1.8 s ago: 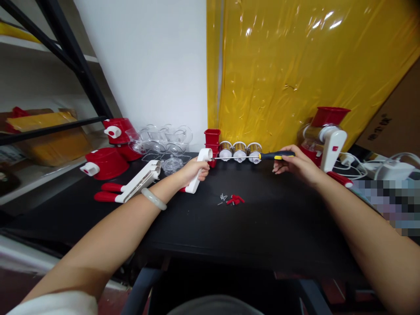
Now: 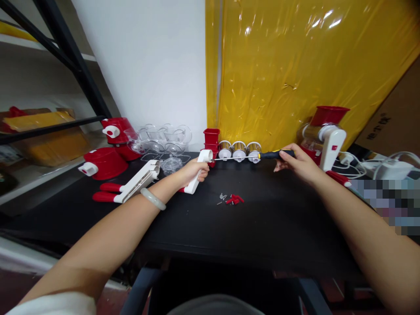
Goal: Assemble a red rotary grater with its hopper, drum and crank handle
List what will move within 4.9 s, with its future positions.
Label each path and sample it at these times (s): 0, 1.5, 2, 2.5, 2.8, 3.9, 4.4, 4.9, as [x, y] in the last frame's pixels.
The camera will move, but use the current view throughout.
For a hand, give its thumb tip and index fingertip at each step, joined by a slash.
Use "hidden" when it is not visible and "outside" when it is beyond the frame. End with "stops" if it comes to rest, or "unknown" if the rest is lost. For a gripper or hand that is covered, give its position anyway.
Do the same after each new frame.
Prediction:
right hand: [279, 153]/[283, 153] [275, 160]/[278, 157] [275, 155]/[280, 165] [279, 156]/[281, 150] [277, 156]/[279, 152] [276, 158]/[279, 150] [274, 159]/[274, 156] [278, 152]/[280, 162]

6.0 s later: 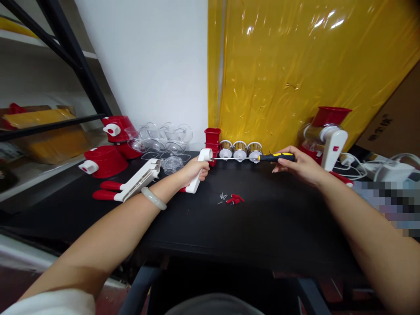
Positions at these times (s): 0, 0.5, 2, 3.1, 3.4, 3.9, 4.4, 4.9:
right hand: [277, 160]/[280, 156] [280, 151]/[284, 166] [278, 152]/[281, 168] [276, 161]/[276, 157] [277, 155]/[279, 162] [277, 150]/[279, 163] [278, 158]/[279, 155] [278, 152]/[284, 168]

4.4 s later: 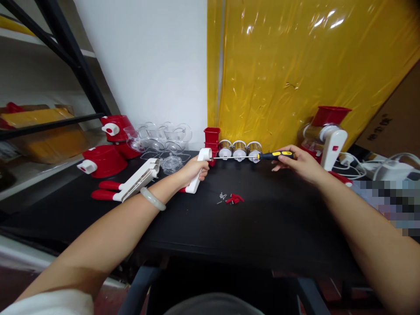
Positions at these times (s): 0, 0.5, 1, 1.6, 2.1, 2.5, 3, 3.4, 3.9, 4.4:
right hand: [277, 158]/[278, 154] [278, 151]/[284, 167] [275, 152]/[277, 157] [276, 158]/[277, 159] [276, 152]/[278, 169] [276, 157]/[278, 150] [277, 156]/[277, 159] [276, 151]/[277, 164] [277, 159]/[278, 154] [279, 152]/[280, 164]

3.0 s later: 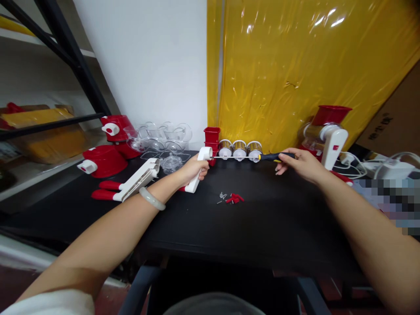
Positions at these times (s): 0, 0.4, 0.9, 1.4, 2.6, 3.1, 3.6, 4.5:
right hand: [276, 156]/[277, 159] [276, 151]/[277, 164] [277, 159]/[278, 153] [279, 151]/[280, 163] [276, 155]/[276, 161] [275, 150]/[278, 165] [275, 157]/[277, 159] [277, 153]/[279, 146]

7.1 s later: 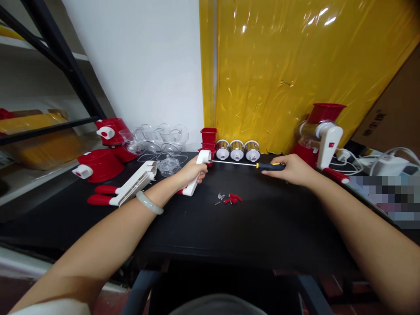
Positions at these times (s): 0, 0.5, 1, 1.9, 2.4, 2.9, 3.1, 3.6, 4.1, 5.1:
black and yellow screwdriver: [257, 165] [259, 168] [260, 171] [259, 167] [260, 170] [260, 174] [260, 175] [262, 176] [258, 171] [255, 168]
left hand: [208, 172]/[206, 162] [208, 172]/[207, 161] [209, 171]/[210, 158] [210, 172]/[210, 161] [208, 172]/[212, 157] [207, 169]/[212, 155] [207, 169]/[211, 156] [209, 170]/[211, 156] [209, 169]/[210, 155] [207, 170]/[207, 159]
right hand: [263, 173]/[270, 174] [265, 176]/[273, 181] [268, 177]/[278, 186] [268, 172]/[271, 172] [268, 179]/[270, 182] [262, 186]/[275, 189] [262, 187]/[277, 190] [264, 191]/[283, 195] [260, 181]/[269, 179] [258, 175]/[264, 175]

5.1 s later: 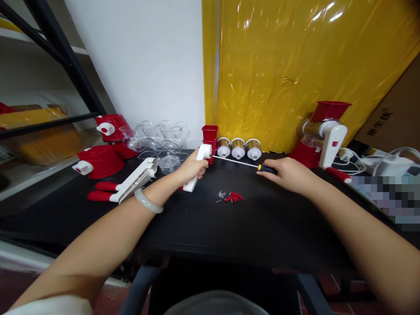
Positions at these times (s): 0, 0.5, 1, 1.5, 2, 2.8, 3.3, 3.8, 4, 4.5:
black and yellow screwdriver: [257, 166] [257, 170] [258, 172] [259, 173] [259, 173] [259, 171] [263, 174] [262, 181] stops
left hand: [208, 167]/[208, 157] [208, 168]/[210, 155] [208, 169]/[212, 156] [208, 170]/[213, 153] [208, 169]/[213, 153] [209, 170]/[212, 158] [208, 170]/[210, 160] [211, 173]/[214, 164] stops
right hand: [259, 174]/[265, 174] [258, 178]/[270, 181] [259, 180]/[268, 184] [261, 180]/[268, 186] [262, 181]/[269, 188] [261, 180]/[267, 183] [270, 176]/[272, 179] [269, 184]/[273, 185] stops

